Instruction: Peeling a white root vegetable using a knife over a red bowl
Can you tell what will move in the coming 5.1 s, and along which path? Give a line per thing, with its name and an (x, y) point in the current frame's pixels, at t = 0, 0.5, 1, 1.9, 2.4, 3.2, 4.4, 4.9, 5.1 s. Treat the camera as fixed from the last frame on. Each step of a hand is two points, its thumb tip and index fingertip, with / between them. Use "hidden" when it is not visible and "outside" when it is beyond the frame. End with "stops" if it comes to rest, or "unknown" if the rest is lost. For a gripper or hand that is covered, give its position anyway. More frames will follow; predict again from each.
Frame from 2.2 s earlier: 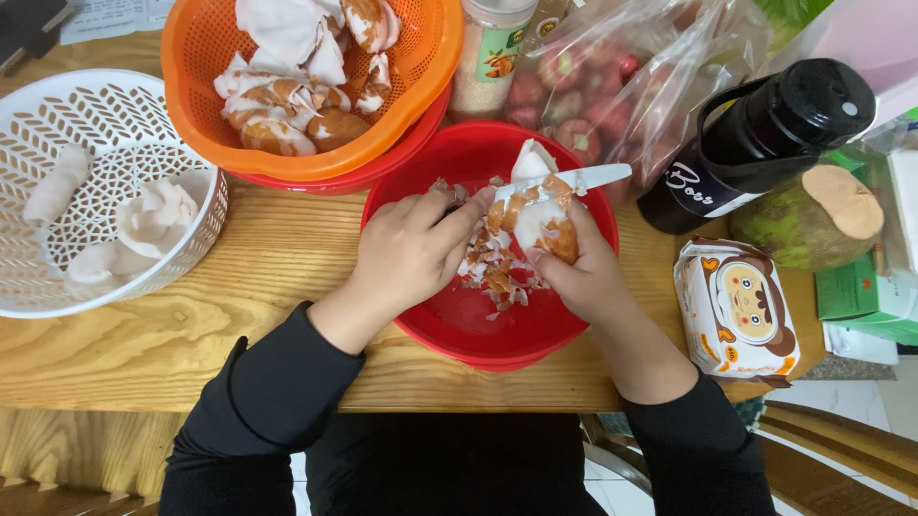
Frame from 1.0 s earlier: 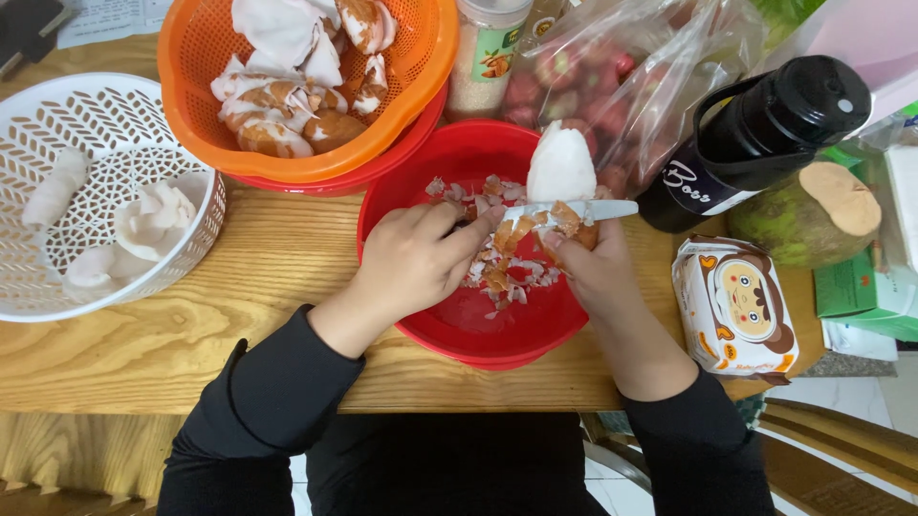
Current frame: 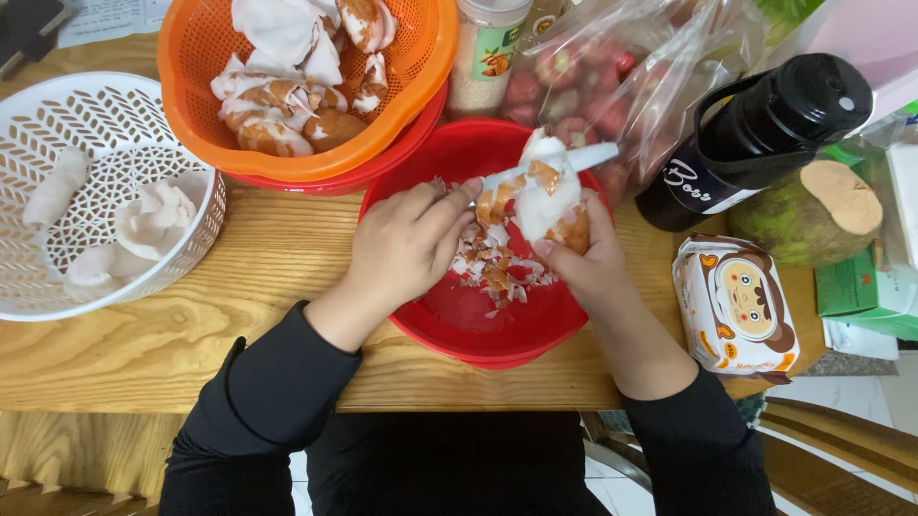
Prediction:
small knife with black handle: (534, 171) (548, 211) (548, 209) (547, 204) (548, 204) (542, 189) (543, 192) (521, 160) (522, 162)
curved white coconut-like piece with brown skin: (549, 193) (580, 173) (578, 175) (560, 186) (566, 183) (533, 204) (533, 208) (531, 208) (533, 201)
left hand: (468, 216)/(472, 194) (482, 236)/(492, 217) (477, 235)/(490, 215) (476, 233)/(490, 214) (475, 233)/(489, 214) (470, 225)/(483, 205) (472, 227)/(483, 206) (460, 210)/(464, 185) (461, 210)/(465, 185)
right hand: (533, 247)/(551, 203) (549, 229)/(580, 189) (545, 240)/(583, 190) (540, 250)/(572, 192) (541, 243)/(583, 188) (517, 262)/(527, 207) (520, 265)/(535, 211) (515, 279)/(536, 195) (538, 254)/(540, 194)

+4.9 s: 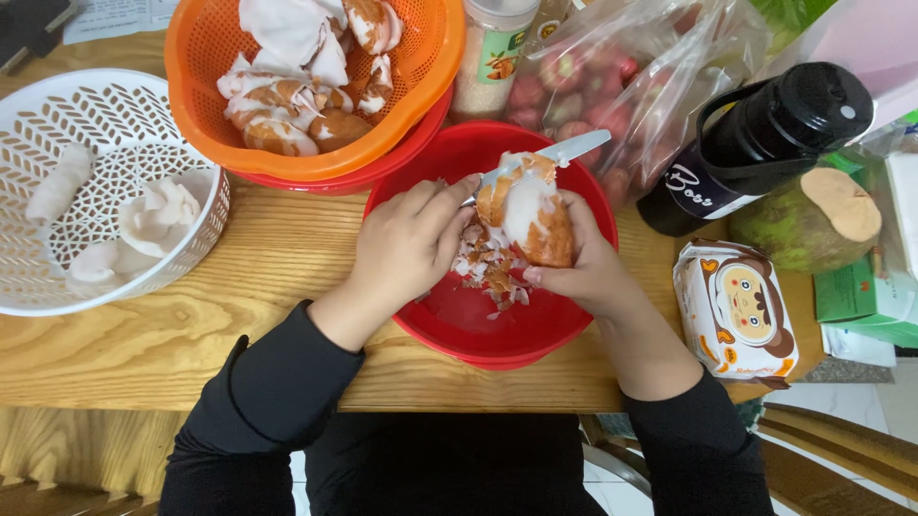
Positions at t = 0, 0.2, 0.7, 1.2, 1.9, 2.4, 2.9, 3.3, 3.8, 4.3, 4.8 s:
small knife with black handle: (528, 163) (529, 165) (526, 169) (527, 168) (525, 168) (524, 165) (521, 163) (521, 163) (523, 167) (529, 170) (536, 183)
curved white coconut-like piece with brown skin: (536, 211) (539, 204) (555, 198) (568, 208) (580, 209) (590, 224) (585, 220) (579, 218) (570, 219) (571, 226) (568, 200)
right hand: (519, 281)/(541, 198) (543, 257)/(546, 198) (569, 220)/(569, 194) (632, 214)/(579, 162) (672, 181)/(589, 155) (645, 212)/(566, 184) (626, 208)/(565, 185) (631, 183)/(553, 183) (622, 184)/(548, 185) (568, 238)/(555, 202) (534, 231)/(550, 191)

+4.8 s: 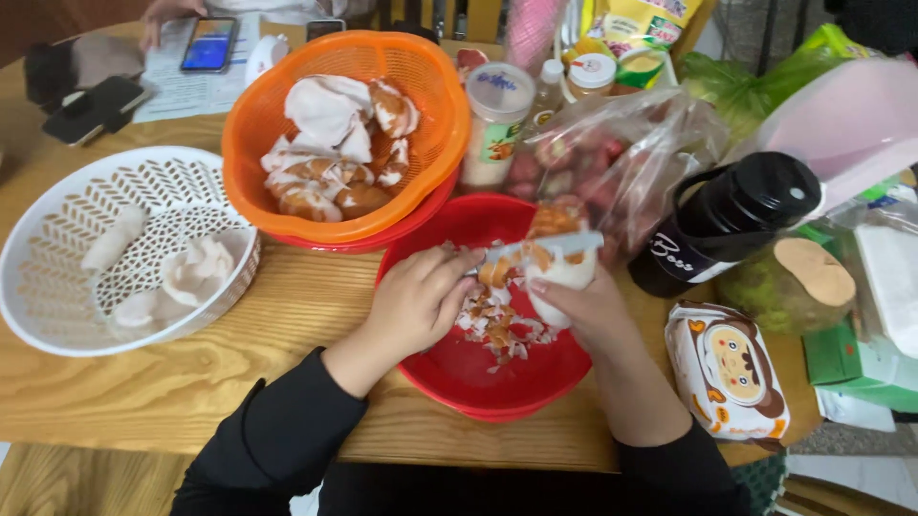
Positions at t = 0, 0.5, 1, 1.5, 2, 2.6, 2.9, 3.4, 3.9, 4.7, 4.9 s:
small knife with black handle: (528, 249) (548, 283) (549, 287) (550, 283) (547, 278) (543, 274) (540, 269) (538, 265) (536, 262) stops
curved white coconut-like piece with brown skin: (561, 264) (573, 270) (561, 278) (560, 276) (569, 273) (549, 278) (552, 275) (544, 276) (546, 280) (530, 298) (547, 282)
left hand: (472, 281)/(479, 258) (485, 298)/(490, 285) (479, 302)/(491, 288) (479, 298)/(496, 282) (475, 298)/(490, 281) (476, 294)/(486, 280) (477, 293)/(481, 278) (478, 289)/(483, 274) (478, 290)/(485, 267) (471, 285)/(481, 262) (467, 292)/(477, 268)
right hand: (531, 290)/(545, 255) (534, 299)/(552, 258) (523, 310)/(531, 270) (526, 310)/(529, 271) (537, 305)/(544, 269) (521, 318)/(523, 285) (519, 315)/(521, 280) (518, 320)/(521, 278) (523, 324)/(522, 286) (514, 352)/(512, 283) (526, 324)/(524, 285)

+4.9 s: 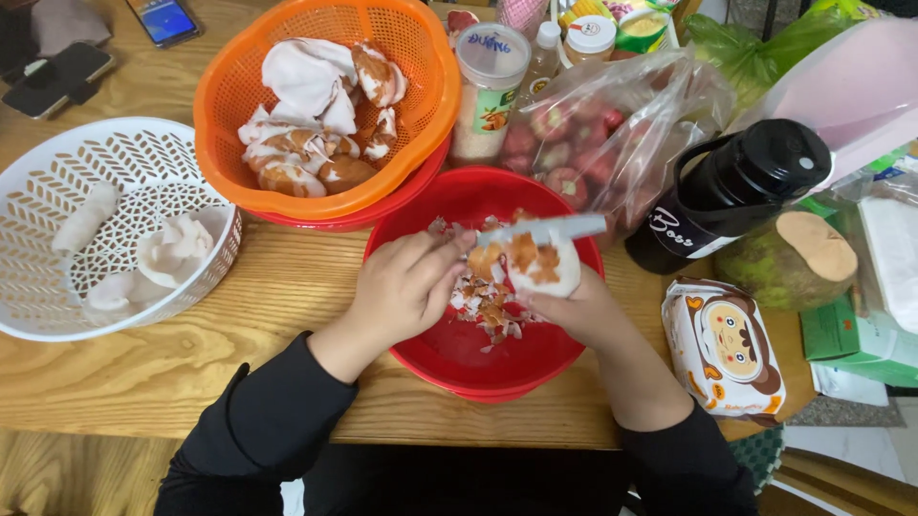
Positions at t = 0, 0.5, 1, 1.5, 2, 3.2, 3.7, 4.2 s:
small knife with black handle: (526, 232) (544, 264) (540, 259) (542, 261) (542, 255) stops
curved white coconut-like piece with brown skin: (542, 259) (561, 238) (561, 239) (552, 245) (539, 251) (527, 264) (563, 247) (551, 257)
left hand: (458, 271)/(468, 245) (477, 282)/(484, 269) (469, 278)/(484, 263) (467, 279)/(486, 263) (464, 276)/(485, 259) stops
right hand: (520, 303)/(519, 263) (527, 280)/(523, 248) (534, 290)/(526, 250) (519, 287)/(524, 250) (511, 294)/(511, 262) (518, 304)/(506, 272) (532, 296)/(534, 252) (520, 304)/(519, 261)

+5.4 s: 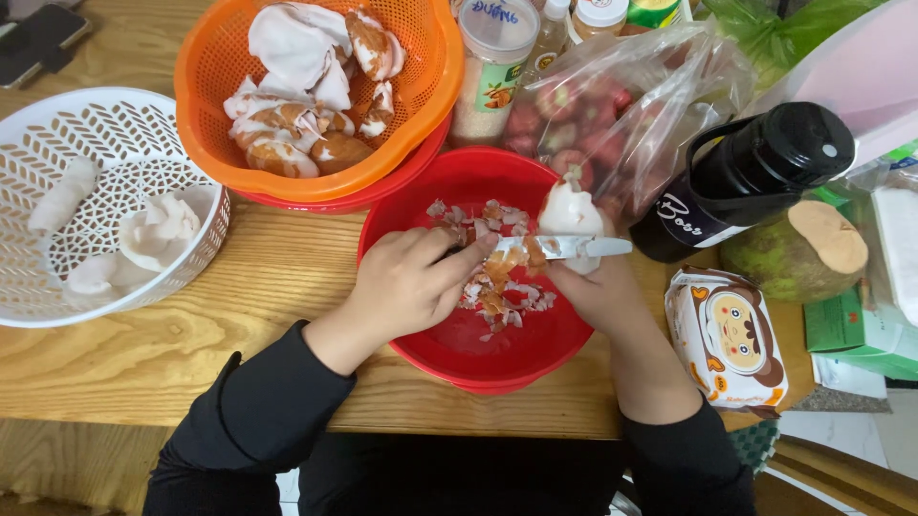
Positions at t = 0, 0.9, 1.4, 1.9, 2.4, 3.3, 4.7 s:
small knife with black handle: (548, 247) (544, 236) (539, 226) (544, 234) (541, 229) (523, 201) (542, 239)
left hand: (474, 265)/(485, 246) (470, 260)/(484, 241) (470, 253)/(475, 236) (472, 257)/(482, 235) (470, 254)/(478, 236) (455, 242)/(463, 214) (473, 260)/(478, 244)
right hand: (548, 262)/(562, 219) (549, 250)/(567, 218) (565, 241)/(575, 214) (547, 248)/(551, 234) (553, 247)/(550, 234) (553, 250)/(561, 217) (539, 253)/(539, 230)

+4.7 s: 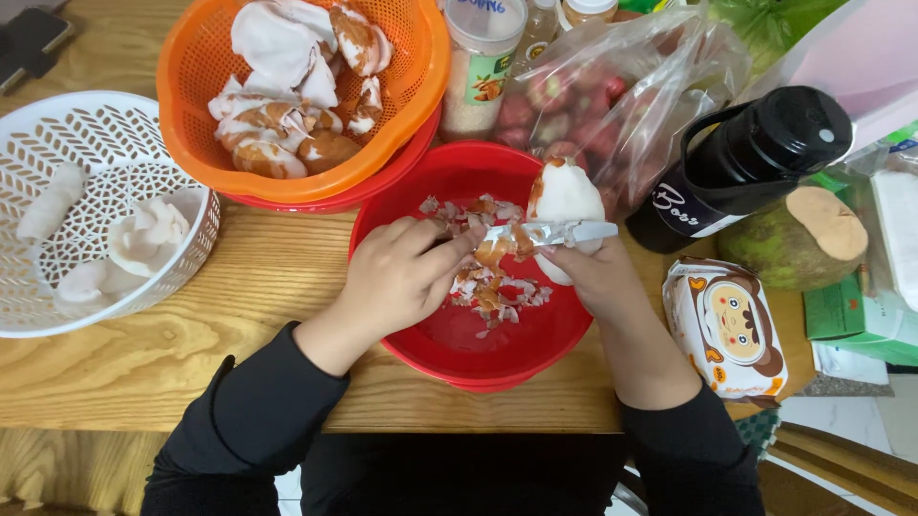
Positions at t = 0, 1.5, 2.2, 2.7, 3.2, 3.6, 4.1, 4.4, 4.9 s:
small knife with black handle: (535, 234) (522, 201) (534, 228) (520, 199) (535, 229) (542, 246) (540, 234) (542, 245) (536, 230)
curved white coconut-like piece with brown skin: (564, 216) (537, 233) (543, 216) (534, 228) (562, 231) (550, 238) stops
left hand: (466, 256)/(471, 240) (447, 241)/(455, 223) (456, 256)/(473, 238) (449, 239)/(457, 219) (464, 254)/(474, 235) (463, 264)/(477, 249) (465, 260)/(476, 240) (460, 265)/(476, 249) (458, 257)/(469, 242)
right hand: (534, 247)/(534, 224) (514, 276)/(513, 249) (516, 255)/(531, 208) (512, 262)/(513, 237) (556, 254)/(550, 213) (533, 270)/(529, 224) (524, 280)/(524, 235) (534, 272)/(528, 226) (538, 276)/(538, 231)

